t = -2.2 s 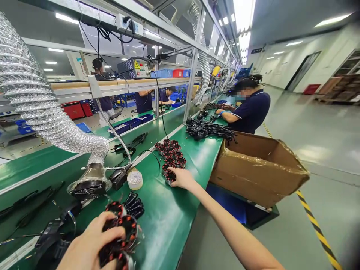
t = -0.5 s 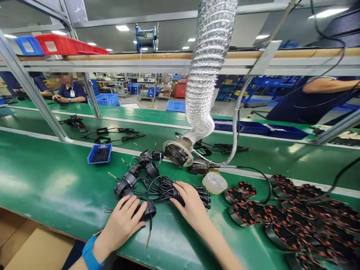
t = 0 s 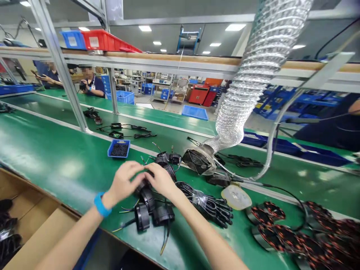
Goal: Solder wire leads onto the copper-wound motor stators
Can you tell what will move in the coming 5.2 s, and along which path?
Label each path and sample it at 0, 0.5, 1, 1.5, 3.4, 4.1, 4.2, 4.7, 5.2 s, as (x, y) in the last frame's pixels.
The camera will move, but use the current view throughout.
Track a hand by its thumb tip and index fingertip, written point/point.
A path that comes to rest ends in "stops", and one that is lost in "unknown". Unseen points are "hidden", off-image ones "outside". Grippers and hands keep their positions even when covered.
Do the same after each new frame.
black motor housing with cable: (143, 184) (145, 188) (156, 174) (161, 172) (163, 166) stops
left hand: (140, 174)/(143, 167) (123, 151)/(123, 152) (120, 146)/(122, 146) (122, 146)/(122, 145) (159, 139)/(159, 136) (165, 142)/(165, 138) (166, 142)/(165, 138) (166, 142)/(166, 139) (170, 146)/(168, 145)
right hand: (145, 174)/(143, 170) (137, 172)/(136, 176) (168, 162)/(167, 162) (167, 154)/(165, 154) (170, 151)/(169, 154) (168, 152)/(166, 155) (168, 152)/(166, 155) (168, 152)/(167, 155) (171, 151)/(169, 155)

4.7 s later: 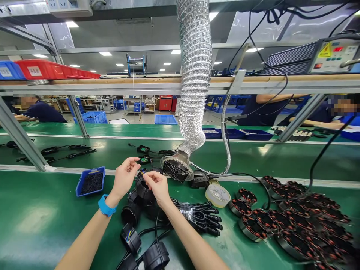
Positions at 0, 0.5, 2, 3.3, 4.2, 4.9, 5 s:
left hand: (139, 165)/(139, 160) (144, 167)/(142, 166) (140, 174)/(139, 172) (139, 171)/(139, 168) (122, 166)/(120, 168) (144, 170)/(145, 176) (141, 170)/(143, 174)
right hand: (144, 175)/(144, 178) (146, 173)/(145, 177) (142, 177)/(142, 182) (140, 178)/(141, 183) (142, 176)/(143, 180) (140, 178)/(140, 180) (139, 181)/(139, 181)

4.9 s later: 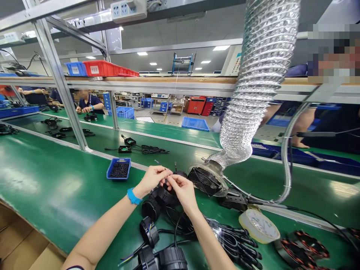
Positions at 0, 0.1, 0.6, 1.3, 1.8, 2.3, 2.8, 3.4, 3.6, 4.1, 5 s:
black motor housing with cable: (168, 195) (167, 194) (167, 193) (165, 192) (165, 193) (163, 196) (174, 184) stops
black motor housing with cable: (151, 209) (151, 209) (151, 209) (151, 209) (151, 209) (151, 209) (151, 209) (150, 207) (149, 209) (151, 207) (161, 197)
left hand: (173, 170)/(173, 176) (171, 169)/(170, 174) (173, 174)/(171, 179) (174, 174)/(171, 182) (168, 167)/(167, 168) (167, 168)/(163, 166) (164, 162)/(164, 155) (129, 164)/(128, 165) (126, 168)/(128, 166) (126, 166)/(126, 167) (126, 161)/(126, 162)
right hand: (168, 177)/(166, 179) (166, 179)/(165, 180) (166, 182)/(166, 189) (167, 180)/(165, 188) (165, 180)/(164, 187) (164, 182)/(161, 190) (177, 174)/(174, 179) (156, 208)/(151, 200) (152, 226)/(147, 223) (152, 187)/(151, 190) (166, 178)/(163, 180)

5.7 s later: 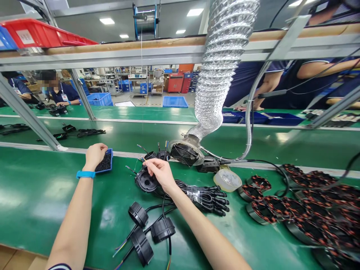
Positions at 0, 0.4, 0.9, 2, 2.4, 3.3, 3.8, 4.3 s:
left hand: (106, 149)/(107, 149) (104, 149)/(105, 150) (104, 150)/(104, 151) (142, 156)/(139, 150) (141, 156)/(139, 150) (142, 155)/(141, 150) (140, 157)/(142, 152) (140, 159)/(142, 152)

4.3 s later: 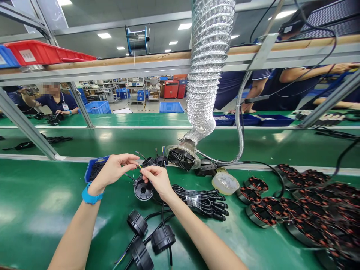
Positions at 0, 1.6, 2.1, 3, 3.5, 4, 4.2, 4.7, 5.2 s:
black motor housing with cable: (143, 189) (145, 190) (147, 197) (137, 200) (134, 196) (135, 189) (135, 191) (136, 195) (136, 195)
black motor housing with cable: (137, 223) (137, 223) (137, 223) (137, 223) (133, 227) (145, 233) (151, 215) (153, 215) (138, 230)
left hand: (137, 166)/(139, 159) (141, 166)/(142, 167) (135, 175)/(136, 178) (121, 193)/(121, 194) (125, 183)/(126, 183) (128, 171)/(131, 173) (125, 175)/(128, 177) (106, 167)/(107, 164) (106, 170)/(107, 170)
right hand: (141, 170)/(141, 174) (142, 170)/(141, 173) (135, 185)/(138, 165) (129, 196)/(127, 186) (130, 238)/(121, 225) (144, 222)/(136, 224) (158, 205)/(147, 203) (161, 207)/(147, 205) (144, 239)/(138, 248)

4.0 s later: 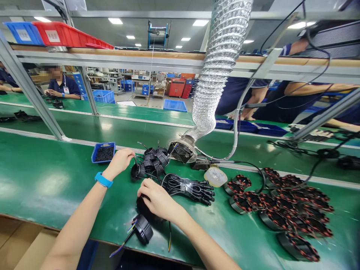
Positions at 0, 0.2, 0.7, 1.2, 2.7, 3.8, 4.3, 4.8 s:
black motor housing with cable: (145, 204) (151, 191) (152, 192) (139, 201) (152, 176) (162, 172) stops
left hand: (133, 155)/(135, 157) (130, 159)/(132, 161) (113, 149)/(113, 148) (111, 154)/(111, 154) (113, 146)/(111, 144) (159, 147)/(156, 146) (159, 151)/(160, 147) (156, 148)/(157, 143)
right hand: (145, 195)/(138, 197) (158, 184)/(149, 181) (160, 185)/(149, 183) (144, 207)/(138, 214) (150, 162)/(145, 163) (165, 153)/(159, 156) (161, 154)/(156, 160) (159, 157)/(155, 164)

